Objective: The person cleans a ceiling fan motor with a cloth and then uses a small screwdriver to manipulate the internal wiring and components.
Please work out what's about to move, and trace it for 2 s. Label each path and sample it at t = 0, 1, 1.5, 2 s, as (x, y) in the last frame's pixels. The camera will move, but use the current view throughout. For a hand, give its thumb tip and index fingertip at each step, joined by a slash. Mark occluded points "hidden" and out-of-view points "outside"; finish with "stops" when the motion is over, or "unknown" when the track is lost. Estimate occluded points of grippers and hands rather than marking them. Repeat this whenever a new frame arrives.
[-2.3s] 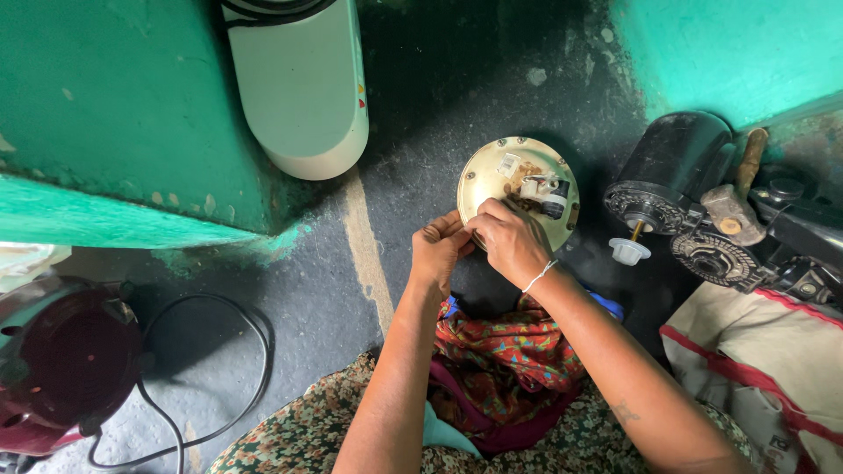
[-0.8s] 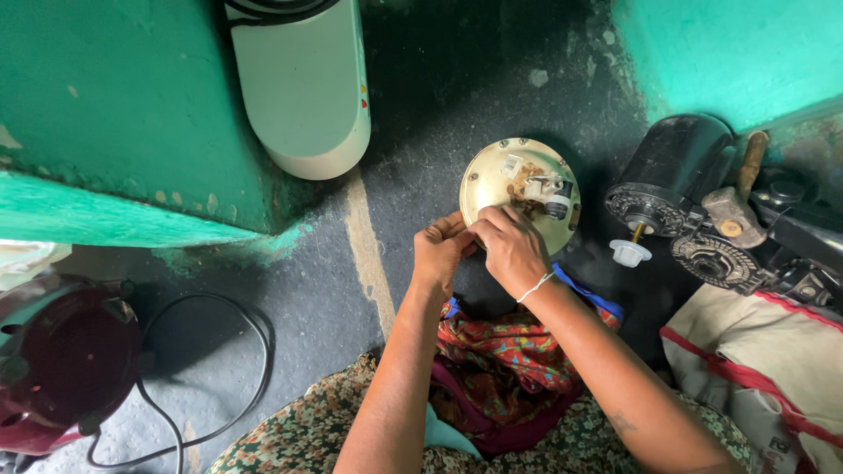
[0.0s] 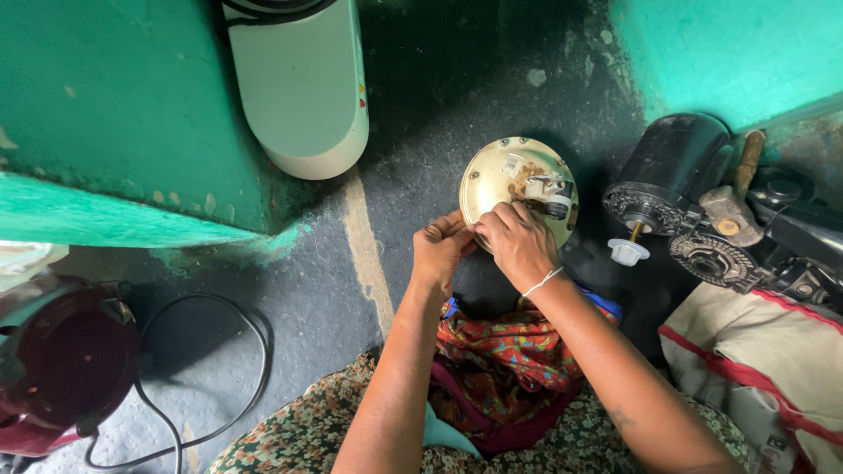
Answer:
cream round ceiling fan motor: (518, 195) (532, 196) (532, 195) (540, 196)
left hand: (472, 225)/(472, 212) (482, 230)/(489, 219) (486, 234)/(494, 221) (497, 237)/(502, 222)
right hand: (478, 230)/(485, 227) (488, 226)/(515, 232) (491, 228)/(514, 231) (531, 235)/(529, 224)

